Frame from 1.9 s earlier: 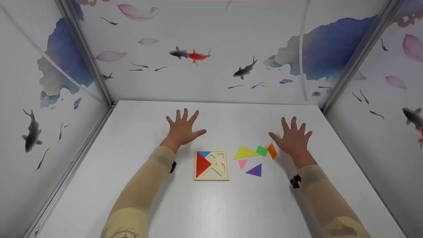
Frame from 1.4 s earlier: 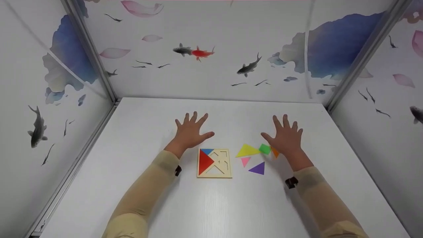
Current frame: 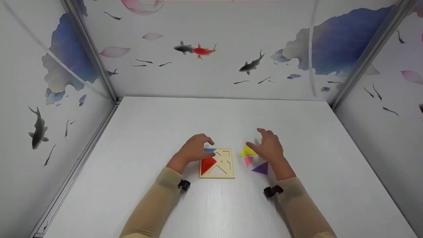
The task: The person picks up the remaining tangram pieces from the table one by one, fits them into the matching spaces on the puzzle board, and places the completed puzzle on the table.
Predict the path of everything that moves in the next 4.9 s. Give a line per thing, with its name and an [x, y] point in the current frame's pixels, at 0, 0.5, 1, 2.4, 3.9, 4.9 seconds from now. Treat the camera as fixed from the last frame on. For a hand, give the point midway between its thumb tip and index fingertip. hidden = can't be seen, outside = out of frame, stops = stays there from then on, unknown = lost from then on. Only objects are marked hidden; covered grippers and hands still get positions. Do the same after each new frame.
left hand: [217, 149] [217, 152] [216, 156] [216, 158] [219, 154] [219, 154]
right hand: [256, 136] [255, 140] [255, 145] [254, 150] stops

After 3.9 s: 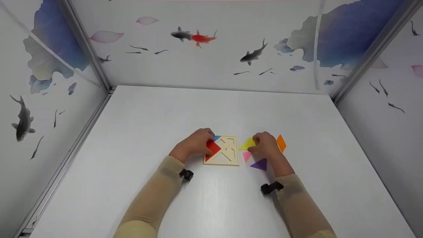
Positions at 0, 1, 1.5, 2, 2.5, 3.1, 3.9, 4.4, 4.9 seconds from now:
right hand: [253, 144] [254, 144] [255, 144] [257, 142] [260, 139] [256, 143] [256, 144] [257, 143] [259, 139]

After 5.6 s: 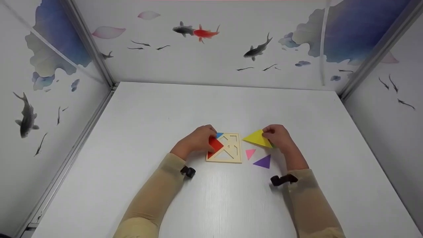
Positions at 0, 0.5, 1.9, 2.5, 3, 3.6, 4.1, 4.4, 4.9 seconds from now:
large yellow triangle tangram piece: [258, 139] [257, 139] [253, 139] [251, 140] [249, 141] [247, 141] [246, 142] stops
right hand: [265, 134] [264, 134] [260, 134] [257, 135] [255, 135] [253, 136] [252, 137] stops

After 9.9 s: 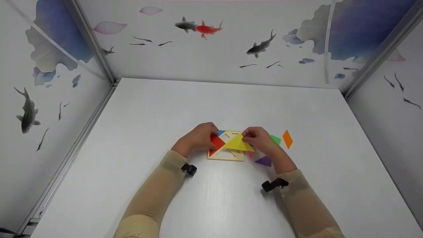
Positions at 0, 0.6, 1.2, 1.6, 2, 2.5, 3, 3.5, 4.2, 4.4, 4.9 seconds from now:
large yellow triangle tangram piece: [239, 144] [239, 145] [237, 145] [237, 145] [236, 146] [236, 147] [235, 147] [233, 148] stops
right hand: [245, 138] [244, 139] [244, 139] [243, 140] [242, 140] [242, 141] [241, 141] [241, 142] stops

